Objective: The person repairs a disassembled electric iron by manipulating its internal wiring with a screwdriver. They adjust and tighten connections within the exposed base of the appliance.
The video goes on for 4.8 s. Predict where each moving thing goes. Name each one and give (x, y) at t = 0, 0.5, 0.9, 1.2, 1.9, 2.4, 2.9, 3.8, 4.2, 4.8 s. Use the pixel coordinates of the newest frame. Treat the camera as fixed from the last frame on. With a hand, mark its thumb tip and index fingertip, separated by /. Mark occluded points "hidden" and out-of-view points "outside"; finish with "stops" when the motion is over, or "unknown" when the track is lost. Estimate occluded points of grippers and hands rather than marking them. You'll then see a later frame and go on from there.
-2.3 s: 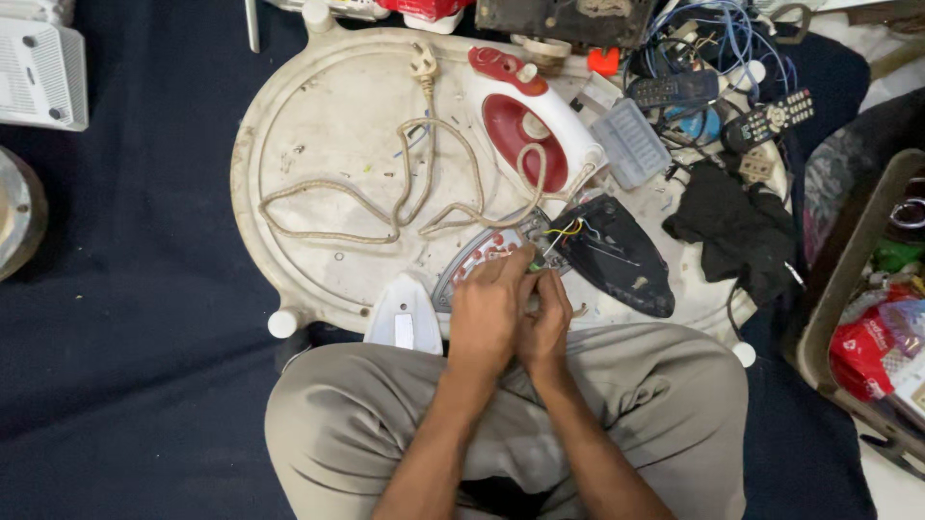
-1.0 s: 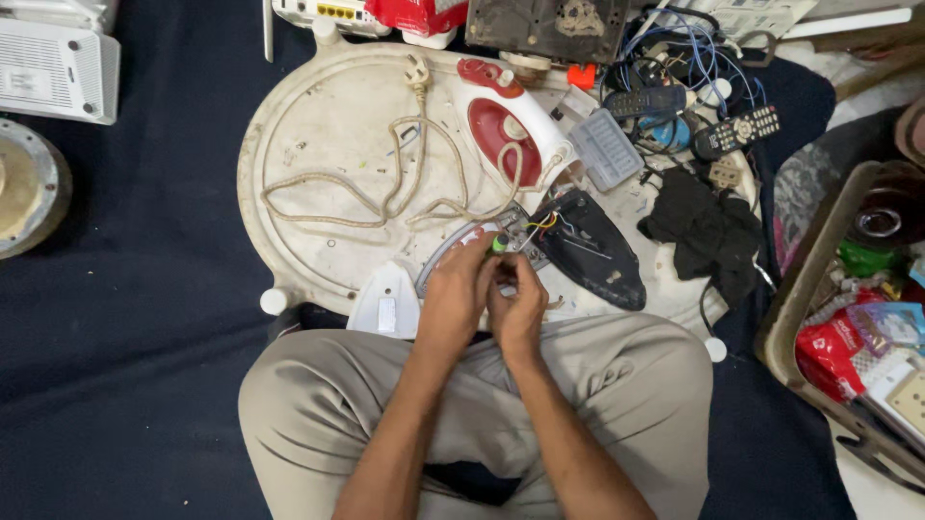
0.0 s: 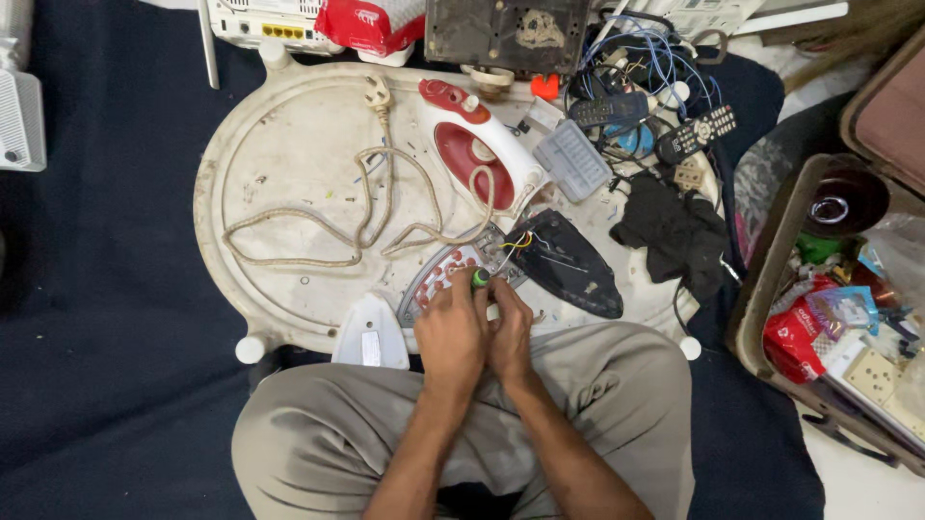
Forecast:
green-handled screwdriver: (480, 277) (490, 297) (491, 295) (484, 287) (482, 288) (482, 290) hidden hidden hidden hidden
left hand: (482, 286)/(469, 274) (483, 310)/(493, 275) (480, 311)/(488, 273) (476, 302)/(472, 266) (478, 300)/(478, 264) (480, 302)/(476, 274) (480, 301)/(473, 275) (487, 307)/(485, 272) (461, 300)/(453, 292) (473, 307)/(462, 302)
right hand: (479, 291)/(482, 292) (471, 307)/(483, 283) (472, 300)/(486, 282) (472, 299)/(480, 276) (471, 302)/(480, 280) (474, 304)/(485, 281) (480, 311)/(476, 288) (476, 312)/(477, 298) (473, 304)/(478, 291) (467, 313)/(475, 298)

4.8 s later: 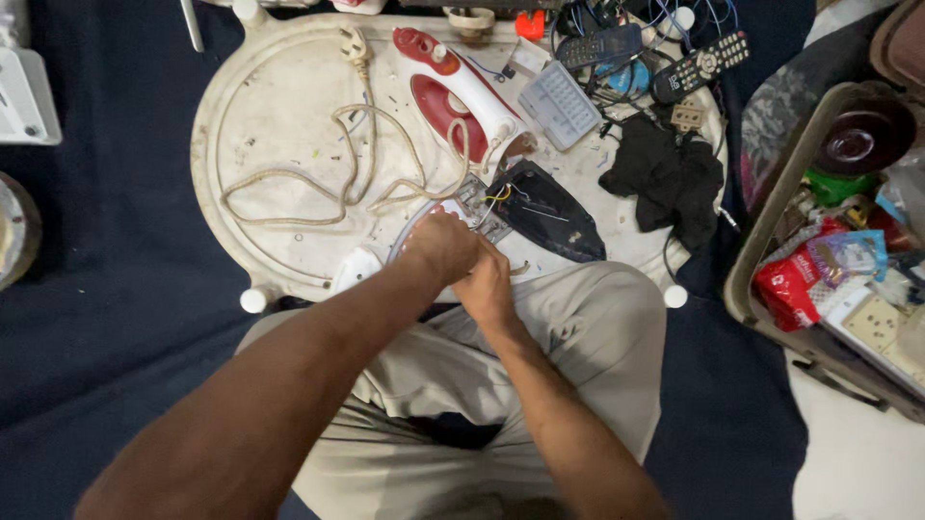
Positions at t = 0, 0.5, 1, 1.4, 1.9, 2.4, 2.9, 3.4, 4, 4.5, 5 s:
green-handled screwdriver: hidden hidden hidden hidden hidden hidden hidden hidden (482, 243) (498, 230) (527, 249)
left hand: (458, 256)/(448, 252) (459, 262)/(451, 261) (463, 256)/(457, 262) (465, 246)/(460, 241) (459, 266)/(454, 269) (456, 263)/(448, 255) (467, 263)/(459, 255) (467, 255)/(458, 250) (392, 276)/(367, 249) (430, 257)/(414, 227) (435, 252)/(434, 242)
right hand: (445, 261)/(453, 247) (447, 265)/(452, 245) (446, 270)/(453, 261) (442, 274)/(446, 251) (445, 270)/(450, 253) (453, 264)/(451, 238) (448, 264)/(451, 237) (453, 270)/(455, 245) (460, 249)/(456, 238) (468, 242)/(472, 230) (502, 238)/(503, 227)

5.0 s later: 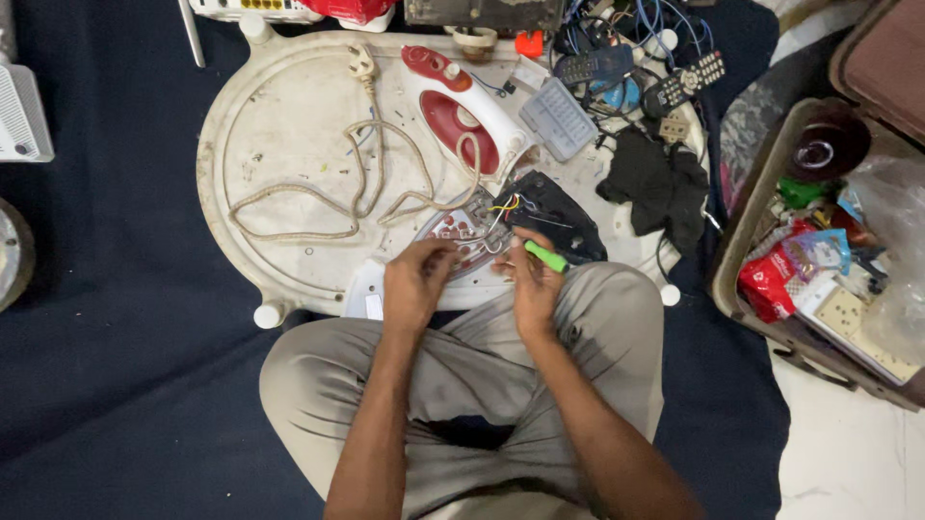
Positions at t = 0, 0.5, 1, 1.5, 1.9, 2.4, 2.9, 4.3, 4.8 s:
green-handled screwdriver: (539, 254) (558, 271) (570, 254) (573, 259) (561, 269) (535, 258) (530, 260) (513, 257) (525, 260)
left hand: (453, 260)/(450, 250) (476, 280)/(476, 275) (477, 285)/(479, 281) (471, 271)/(469, 260) (468, 269)/(464, 262) (417, 237)/(414, 228) (395, 232)/(399, 226) (376, 236)/(375, 235) (391, 225)/(382, 219)
right hand: (515, 245)/(514, 233) (550, 250)/(551, 232) (556, 236)/(551, 222) (559, 243)/(554, 231) (543, 253)/(536, 240) (525, 242)/(521, 228) (515, 248)/(513, 230) (508, 242)/(508, 222) (522, 261)/(520, 226)

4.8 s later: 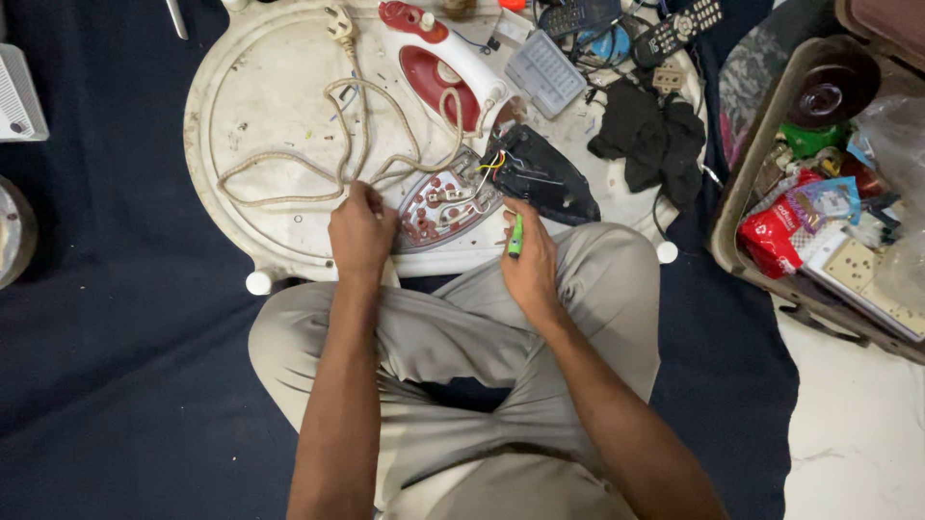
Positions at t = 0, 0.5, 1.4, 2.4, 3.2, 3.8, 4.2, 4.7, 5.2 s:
green-handled screwdriver: (516, 234) (496, 245) (500, 244) (489, 249) (501, 221) (505, 193) (505, 190) (460, 193) (482, 191)
left hand: (382, 207)/(373, 201) (473, 248)/(469, 233) (464, 233)/(466, 220) (432, 211)/(425, 204) (355, 192)/(350, 189) (441, 197)/(438, 180) (420, 160)/(417, 155) (344, 91)/(347, 79) (368, 110)/(362, 109)
right hand: (513, 237)/(509, 200) (484, 236)/(477, 216) (481, 237)/(481, 224) (471, 241)/(466, 223) (486, 207)/(477, 186) (477, 187)/(480, 161) (480, 185)/(479, 165) (443, 188)/(435, 154) (463, 182)/(463, 156)

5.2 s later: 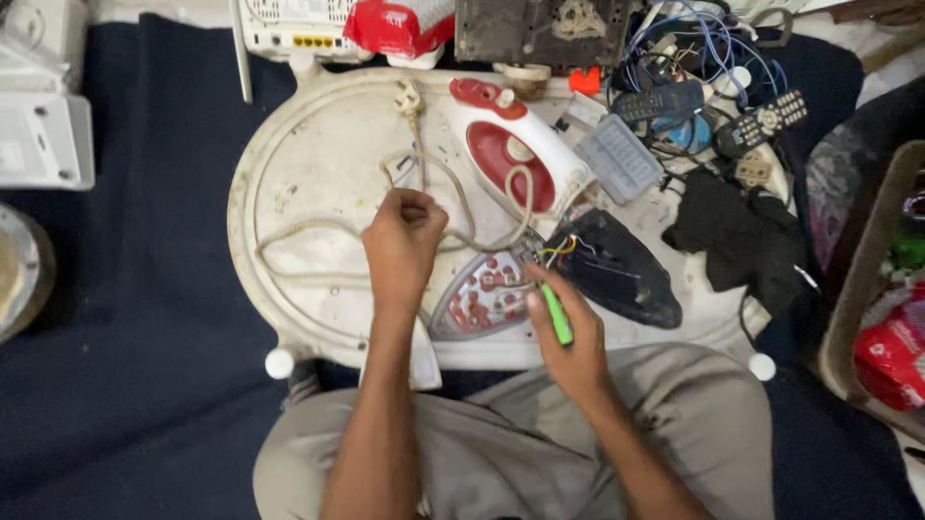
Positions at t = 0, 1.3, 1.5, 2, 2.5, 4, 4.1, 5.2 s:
green-handled screwdriver: (554, 311) (622, 330) (619, 319) (622, 319) (619, 294) (543, 257) (499, 242) (488, 255)
left hand: (434, 211)/(427, 208) (543, 297)/(549, 282) (545, 288)/(551, 273) (553, 293)/(557, 277) (537, 277)/(540, 257) (540, 283)/(537, 259) (525, 264)/(519, 247) (535, 273)/(530, 263)
right hand: (533, 298)/(534, 268) (642, 338)/(601, 301) (645, 328)/(601, 292) (640, 320)/(598, 295) (617, 283)/(582, 274) (614, 276)/(594, 258) (614, 285)/(602, 275) (562, 301)/(565, 296)

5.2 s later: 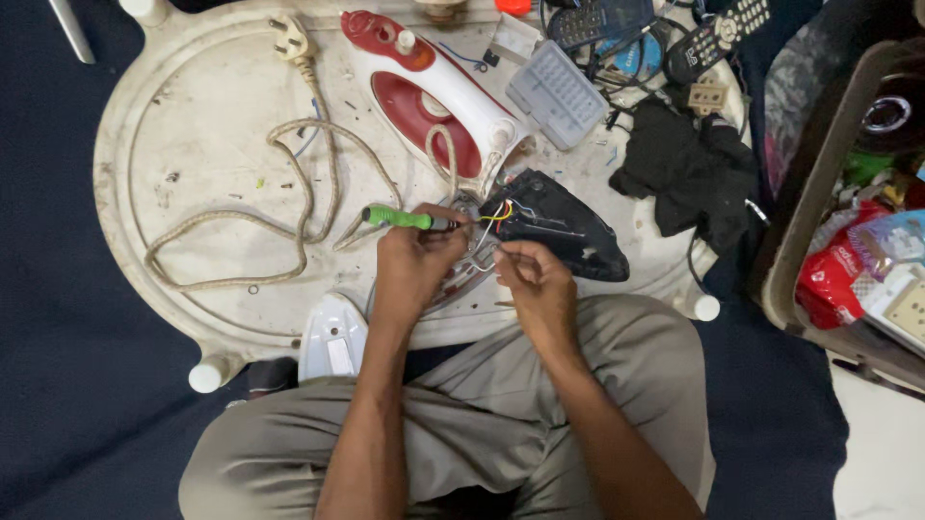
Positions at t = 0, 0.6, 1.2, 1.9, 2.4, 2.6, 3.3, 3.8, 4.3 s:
green-handled screwdriver: (410, 220) (411, 232) (566, 252) (576, 210) (249, 122) (191, 212) (255, 298) (243, 296) (252, 283)
metal iron soleplate with red sealant: (465, 260) (466, 279) (427, 247) (420, 259) (420, 340) (411, 338) (398, 327) (394, 297) (426, 256)
black plastic iron base cover: (556, 224) (556, 224) (591, 226) (624, 214) (463, 114) (522, 154) (466, 141) (479, 129) (530, 105)
red and white iron body: (435, 103) (435, 103) (435, 103) (435, 103) (348, 68) (378, 123) (373, 116) stops
left hand: (464, 234)/(458, 223) (459, 234)/(452, 225) (566, 213)/(576, 183) (557, 121)/(565, 88) (264, 87)/(242, 86) (242, 146)/(220, 142) (323, 233)/(309, 227) (308, 240)/(302, 232) (319, 229)/(314, 223)
right hand: (501, 256)/(504, 249) (492, 252)/(497, 242) (509, 244)/(519, 217) (493, 259)/(495, 238) (474, 268)/(473, 255) (475, 269)/(473, 257) (471, 264)/(467, 257) (469, 277)/(466, 263) (490, 269)/(492, 251)

